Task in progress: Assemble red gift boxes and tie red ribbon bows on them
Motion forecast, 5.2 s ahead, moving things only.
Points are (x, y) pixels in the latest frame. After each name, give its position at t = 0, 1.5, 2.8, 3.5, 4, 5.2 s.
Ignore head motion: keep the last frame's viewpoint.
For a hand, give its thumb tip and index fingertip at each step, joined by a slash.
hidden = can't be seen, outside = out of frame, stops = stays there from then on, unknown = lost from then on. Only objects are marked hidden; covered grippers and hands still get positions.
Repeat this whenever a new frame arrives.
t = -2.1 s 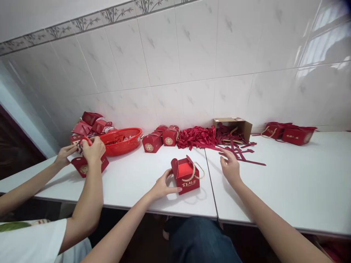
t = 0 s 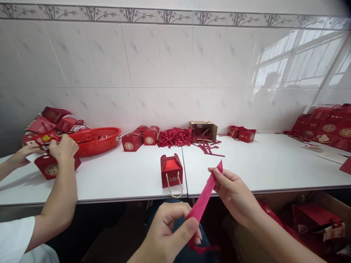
red gift box with gold rope handles: (172, 172) (172, 172) (173, 176) (173, 177) (172, 177) (178, 180)
red satin ribbon: (202, 203) (252, 185) (190, 184) (188, 182) (183, 177) (181, 171)
left hand: (198, 219)/(200, 245) (167, 170)/(159, 160) (173, 163)/(174, 153) (175, 164)/(180, 162) (173, 155)/(177, 156) (169, 166)/(167, 168)
right hand: (214, 170)/(207, 171) (258, 136)/(259, 139) (181, 165)/(182, 169) (178, 165)/(182, 166) (176, 157)/(176, 156) (173, 160)/(174, 165)

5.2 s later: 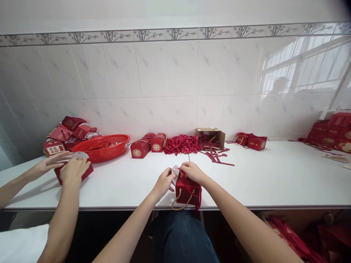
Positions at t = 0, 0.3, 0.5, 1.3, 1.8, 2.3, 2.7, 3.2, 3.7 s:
red satin ribbon: (189, 180) (189, 180) (188, 181) (188, 170) (205, 179) (191, 173) (188, 173) (188, 175) (185, 179)
left hand: (177, 175)/(175, 176) (177, 170)/(176, 175) (172, 163)/(175, 173) (175, 164)/(175, 172) (177, 173)/(167, 182) (175, 172)/(169, 180) (175, 178)/(167, 184) (172, 175)/(166, 183) (170, 179)/(166, 192)
right hand: (181, 168)/(182, 173) (181, 169)/(183, 175) (179, 170)/(180, 176) (194, 173)/(200, 181) (201, 177)/(210, 176) (196, 177)/(202, 185) (194, 174)/(195, 171) (194, 173)/(200, 179) (195, 178)/(198, 193)

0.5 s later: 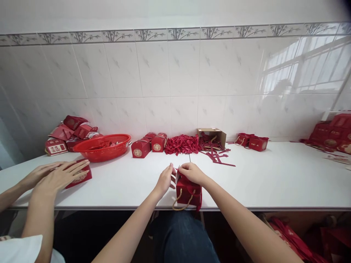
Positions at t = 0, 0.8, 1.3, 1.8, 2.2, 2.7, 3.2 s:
red satin ribbon: (189, 181) (188, 170) (206, 179) (192, 173) (189, 173) (189, 176) (186, 179)
left hand: (173, 163)/(176, 173) (175, 164)/(176, 172) (178, 173)/(167, 182) (176, 172)/(170, 181) (176, 179)/(168, 184) (173, 175)/(167, 183) (171, 180)/(167, 192)
right hand: (180, 170)/(181, 176) (195, 174)/(201, 182) (202, 178)/(211, 176) (197, 178)/(202, 185) (195, 174)/(196, 171) (195, 174)/(201, 179) (196, 178)/(199, 193)

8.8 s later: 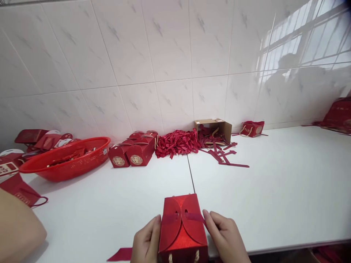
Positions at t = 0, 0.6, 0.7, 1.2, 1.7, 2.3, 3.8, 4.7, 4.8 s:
red satin ribbon: (186, 217) (185, 211) (186, 213) (185, 206) (184, 207) (191, 196) (172, 169) (176, 184) (177, 184)
right hand: (203, 215)/(216, 233) (251, 221)/(240, 226) (238, 235)/(230, 247) (229, 219)/(225, 216) (232, 194)/(231, 191) (188, 156)/(184, 156) (177, 162)/(173, 158) (197, 181)/(178, 181) (198, 179)/(179, 179)

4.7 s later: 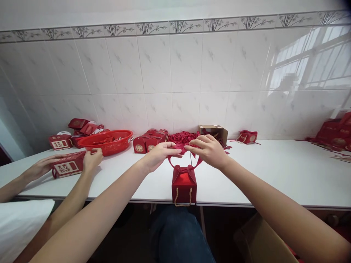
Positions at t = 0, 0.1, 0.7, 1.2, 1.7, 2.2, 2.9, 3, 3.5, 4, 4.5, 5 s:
red gift box with gold rope handles: (184, 186) (184, 186) (184, 186) (184, 186) (186, 184) (185, 185) (186, 193) (186, 193) (183, 191) (182, 189) (183, 192) (187, 191)
red satin ribbon: (183, 150) (183, 151) (185, 154) (187, 174) (187, 173) (186, 176) (185, 173) (187, 173) (185, 174) (181, 176) (182, 179) (184, 179)
left hand: (183, 150)/(182, 150) (183, 151)/(183, 151) (172, 159)/(172, 155) (145, 180)/(144, 181) (181, 171)/(174, 174) (173, 183)/(169, 185) (181, 173)/(188, 171) (182, 174)/(189, 174) (184, 174)/(188, 177) (179, 169)/(179, 177) (174, 170)/(169, 176) (166, 170)/(166, 170)
right hand: (193, 148)/(184, 149) (194, 148)/(185, 148) (204, 155)/(201, 158) (230, 175)/(230, 174) (193, 171)/(192, 166) (202, 175)/(206, 182) (186, 175)/(186, 178) (188, 176)/(188, 178) (191, 179)/(191, 179) (195, 173)/(196, 175) (199, 178)/(196, 173) (190, 201)/(186, 180)

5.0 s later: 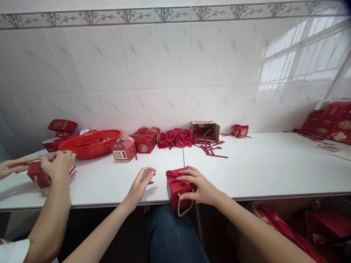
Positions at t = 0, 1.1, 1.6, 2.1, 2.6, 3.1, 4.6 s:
red gift box with gold rope handles: (180, 189) (265, 135) stops
red satin ribbon: (177, 177) (266, 130) stops
pinkish-red gift box with cream label: (124, 150) (126, 148) (129, 150) (132, 151) (130, 169) (131, 171) (134, 170)
left hand: (154, 172)/(154, 171) (131, 156)/(110, 153) unknown
right hand: (180, 202)/(176, 180) (213, 178)/(215, 167) (202, 178)/(204, 168) (193, 164)/(198, 159) (197, 179)/(202, 170) (195, 181)/(201, 172) unknown

